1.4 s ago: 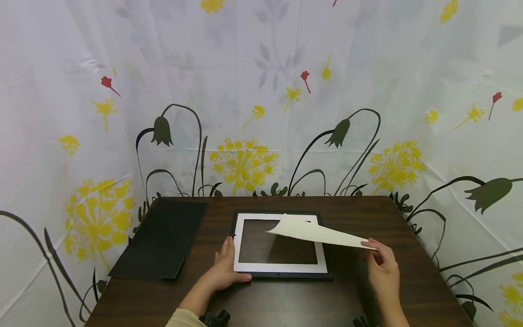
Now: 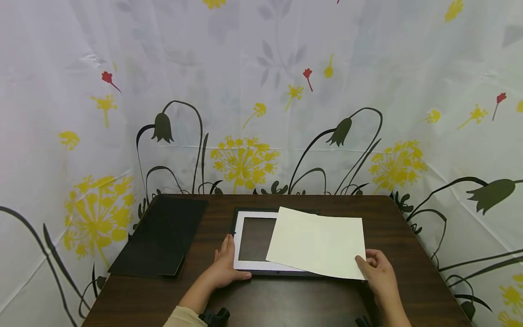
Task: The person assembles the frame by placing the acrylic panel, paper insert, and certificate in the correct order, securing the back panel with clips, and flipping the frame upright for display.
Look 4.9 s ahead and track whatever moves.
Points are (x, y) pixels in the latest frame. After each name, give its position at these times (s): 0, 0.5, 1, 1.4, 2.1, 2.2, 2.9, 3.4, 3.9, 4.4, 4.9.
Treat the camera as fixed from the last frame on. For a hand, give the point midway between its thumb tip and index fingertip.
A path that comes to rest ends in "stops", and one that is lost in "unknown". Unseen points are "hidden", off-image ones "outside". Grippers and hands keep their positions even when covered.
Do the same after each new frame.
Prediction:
cream certificate sheet: (317, 243) (309, 240) (299, 236) (295, 237) (286, 233) (287, 233) (280, 240) (279, 239) (278, 235) stops
right hand: (348, 251) (336, 254) (329, 250) (327, 250) (317, 246) (318, 246) (312, 246) stops

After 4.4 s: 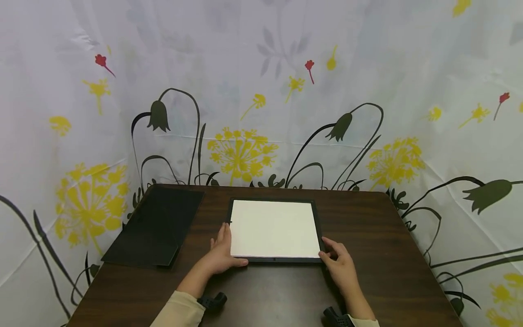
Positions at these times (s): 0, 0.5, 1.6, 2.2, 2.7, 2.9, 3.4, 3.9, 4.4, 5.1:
black back panel with stand: (156, 226) (156, 226) (156, 227) (158, 229) (155, 224) (156, 221) (160, 217) (170, 214) (174, 214) (184, 206)
left hand: (228, 240) (222, 245) (111, 262) (113, 260) (108, 246) (105, 239) (108, 236) (126, 238) (148, 243) (149, 231)

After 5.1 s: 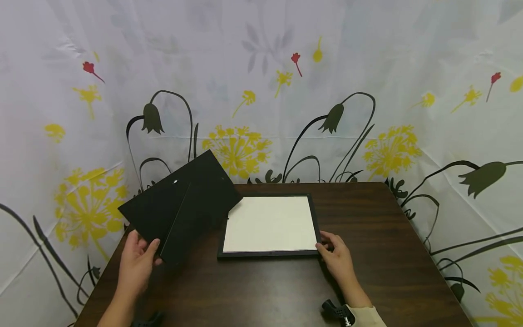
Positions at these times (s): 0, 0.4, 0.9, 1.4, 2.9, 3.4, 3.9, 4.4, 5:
black back panel with stand: (181, 205) (211, 205) (235, 209) (250, 209) (268, 216) (274, 218) (277, 220) (279, 223) (282, 224)
left hand: (147, 231) (168, 224) (186, 216) (199, 212) (219, 211) (227, 212) (222, 219) (217, 230) (216, 232)
right hand: (306, 237) (306, 236) (306, 236) (306, 236) (307, 236) (309, 234) (309, 235) (313, 236) (313, 225)

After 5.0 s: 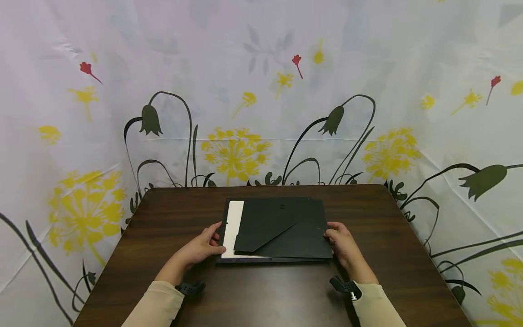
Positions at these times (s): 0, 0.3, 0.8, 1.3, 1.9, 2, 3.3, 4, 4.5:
black back panel with stand: (282, 227) (285, 226) (286, 233) (287, 236) (287, 257) (285, 258) (302, 227) (302, 216) (285, 214)
right hand: (314, 228) (314, 218) (315, 224) (315, 221) (318, 245) (317, 249) (318, 238) (289, 235) (272, 229)

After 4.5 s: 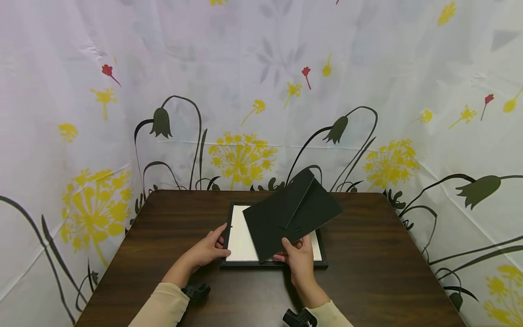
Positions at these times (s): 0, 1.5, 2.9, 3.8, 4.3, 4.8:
black back panel with stand: (290, 217) (282, 217) (276, 226) (274, 234) stops
right hand: (277, 232) (290, 223) (309, 233) (306, 244) stops

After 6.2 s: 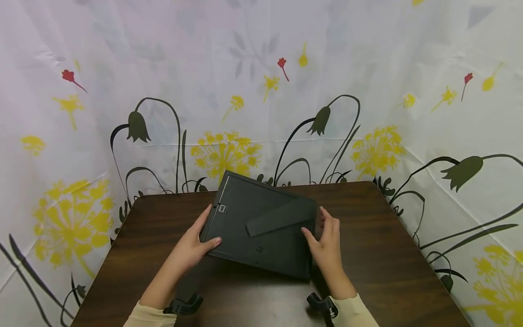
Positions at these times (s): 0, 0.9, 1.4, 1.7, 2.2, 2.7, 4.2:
black back panel with stand: (263, 224) (256, 234) (252, 253) (252, 260) (262, 250) (268, 227) (270, 227)
black picture frame with white mat: (262, 225) (255, 234) (252, 254) (252, 261) (262, 250) (268, 227) (272, 214)
left hand: (208, 220) (207, 215) (206, 222) (206, 224) (211, 238) (229, 257) (217, 226)
right hand: (298, 219) (288, 224) (285, 243) (279, 253) (288, 249) (289, 242) (260, 249)

